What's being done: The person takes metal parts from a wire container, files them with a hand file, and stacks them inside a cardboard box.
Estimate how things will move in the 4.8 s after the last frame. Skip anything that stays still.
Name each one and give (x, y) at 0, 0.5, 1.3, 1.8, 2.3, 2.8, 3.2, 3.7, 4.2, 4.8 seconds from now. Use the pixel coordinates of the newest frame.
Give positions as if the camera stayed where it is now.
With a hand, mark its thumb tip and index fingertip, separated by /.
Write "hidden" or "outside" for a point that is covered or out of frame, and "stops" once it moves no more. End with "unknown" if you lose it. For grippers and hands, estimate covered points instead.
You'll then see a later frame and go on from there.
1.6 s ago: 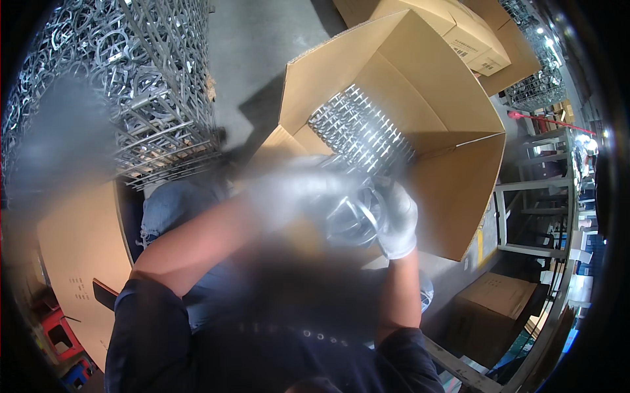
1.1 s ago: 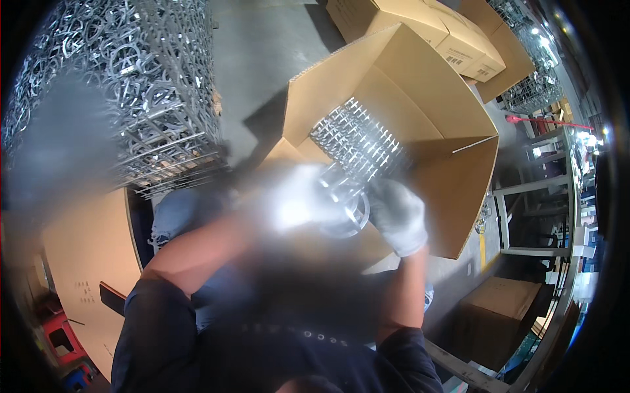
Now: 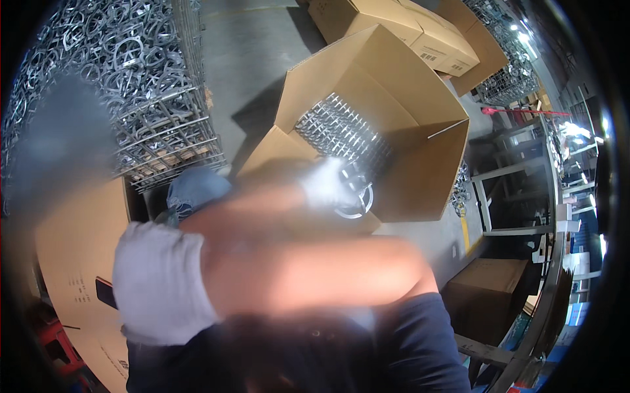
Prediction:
hand file: hidden (119, 267) (315, 198) (397, 166) (425, 179) (392, 162) (372, 156) (384, 157) (397, 158) (395, 157)
bunch of metal ring parts: (351, 194) (349, 197) (355, 163) (358, 169) (364, 171) (355, 166) (347, 171) (358, 177) (369, 182) (367, 179)
left hand: (358, 206)/(355, 182) (357, 214)/(354, 189) (355, 186)/(350, 141) (348, 196)/(350, 137) (335, 190)/(346, 140) (341, 171)/(340, 146) (335, 175)/(329, 151) (418, 185)/(398, 156) (445, 208)/(438, 188) (427, 221)/(425, 196)
right hand: (154, 326)/(155, 317) (137, 342)/(139, 336) (378, 182)/(358, 157) (378, 178)/(361, 158) (382, 194)/(386, 161) (373, 183)/(369, 155) (361, 190)/(349, 157) (419, 197)/(396, 170) (414, 217)/(393, 184) (389, 213)/(369, 174)

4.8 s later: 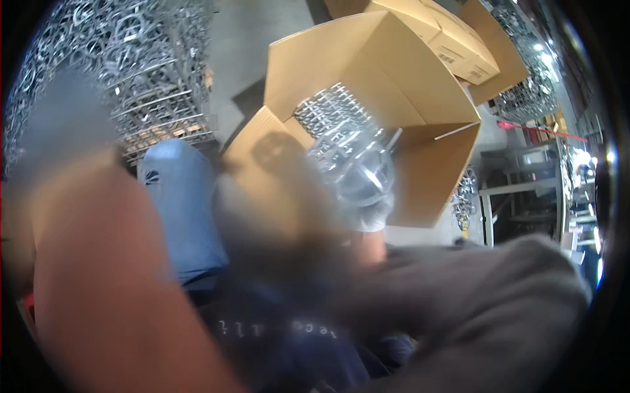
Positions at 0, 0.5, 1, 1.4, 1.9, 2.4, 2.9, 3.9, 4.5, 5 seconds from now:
hand file: (390, 147) (398, 138) (381, 151) hidden hidden hidden hidden (354, 179) (351, 178) (349, 179)
bunch of metal ring parts: (354, 169) (351, 167) (347, 165) (321, 165) (316, 170) (302, 165) (324, 122) (292, 152) (301, 155) (301, 157)
left hand: (410, 221)/(410, 188) (324, 232)/(327, 197) (332, 161)/(328, 109) (316, 135)/(318, 142) (309, 138)/(315, 151) (296, 140)/(302, 141) (327, 128)/(325, 112) (299, 154)/(291, 136) (310, 138)/(300, 146) (312, 129)/(296, 146)
right hand: (375, 210)/(359, 164) (312, 208)/(289, 171) (367, 195)/(349, 154) (348, 150)/(329, 147) (347, 154)/(320, 152) (318, 163)/(306, 164) (317, 165)/(312, 163) (340, 184)/(331, 180) (341, 181)/(327, 180) (336, 183)/(323, 182)

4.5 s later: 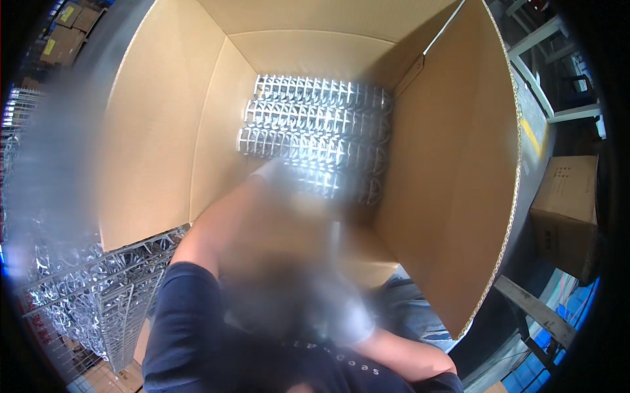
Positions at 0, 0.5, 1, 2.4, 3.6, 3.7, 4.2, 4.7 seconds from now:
bunch of metal ring parts: (291, 181) (294, 182) (295, 168) (293, 170) hidden hidden hidden hidden
left hand: (285, 159)/(285, 169) (278, 150)/(283, 170) (289, 149)/(272, 154) (292, 175)/(287, 180) (107, 286)/(98, 268) (104, 278)/(96, 265) (82, 279)/(81, 282) (93, 270)/(92, 268)
right hand: (315, 283)/(306, 271) (312, 284)/(304, 274) (320, 264)/(306, 262) (311, 298)/(304, 285) (235, 291)/(235, 291) (255, 274)/(255, 277) (251, 260)/(251, 269) (252, 265)/(251, 271)

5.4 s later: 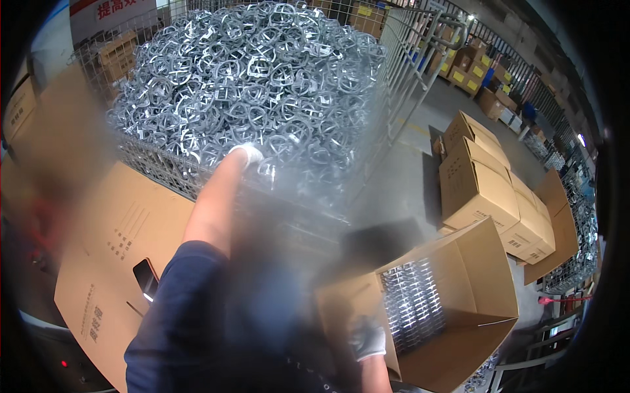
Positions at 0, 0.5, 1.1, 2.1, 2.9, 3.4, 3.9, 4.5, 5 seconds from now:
hand file: hidden hidden hidden hidden (441, 333) (441, 327) (437, 331) (423, 335) (408, 343)
bunch of metal ring parts: (266, 162) (271, 157) (272, 154) (281, 143) (382, 299) (392, 302) (396, 296) (376, 288) (378, 295)
left hand: (262, 164)/(267, 152) (262, 166)/(254, 160) (268, 156)/(258, 149) (287, 145)/(289, 148) (386, 287)/(386, 296) (397, 307)/(402, 310) (415, 285)/(425, 293) (378, 267)/(404, 274) (386, 285)/(407, 288)
right hand: (365, 315)/(357, 318) (361, 316)/(355, 318) (363, 314)/(359, 317) (362, 318)/(358, 320) (411, 349)/(408, 342) (420, 341)/(417, 329) (419, 342)/(413, 332) (408, 353)/(398, 349) (393, 361)/(372, 354)

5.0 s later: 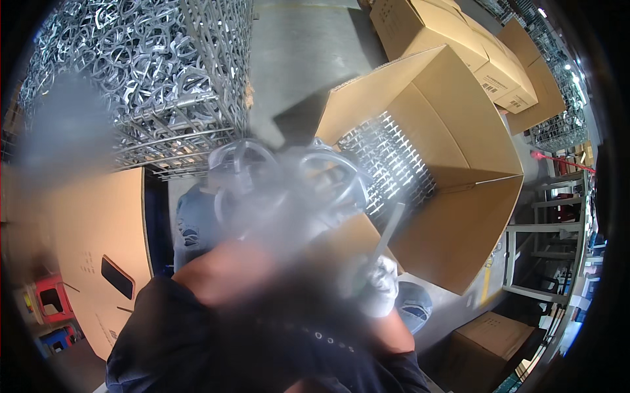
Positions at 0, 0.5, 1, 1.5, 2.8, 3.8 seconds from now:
hand file: (385, 238) (373, 235) (361, 232) (365, 245) (362, 251) (339, 245)
bunch of metal ring parts: (287, 185) (296, 171) (286, 173) (293, 164) (305, 172) (297, 184)
left hand: (291, 165)/(339, 159) (294, 135)/(337, 129) (289, 138)/(343, 126) (409, 176)/(410, 155) (353, 188)/(356, 152) (332, 173)/(345, 143)
right hand: (371, 272)/(340, 263) (352, 275)/(328, 255) (353, 266)/(340, 247) (376, 297)/(373, 265) (374, 312)/(372, 273) (354, 318)/(356, 273)

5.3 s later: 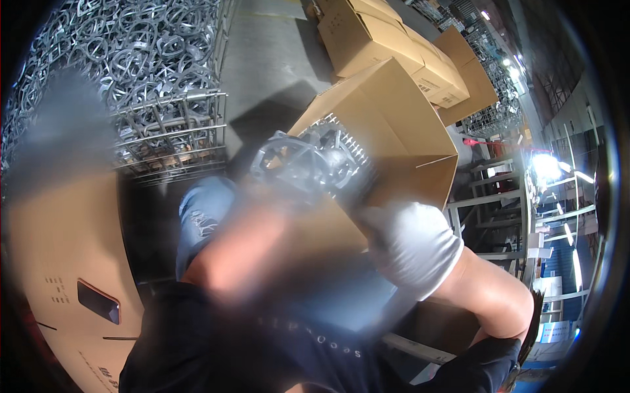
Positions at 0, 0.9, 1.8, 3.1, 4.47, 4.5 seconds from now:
hand file: (356, 210) (357, 201) (373, 220) (315, 235) (341, 247) (343, 244)
right hand: (378, 238)/(377, 232) (384, 246)/(385, 228) (410, 275)/(396, 250) (322, 276)/(317, 245) (349, 286)/(348, 265) (353, 287)/(353, 264)

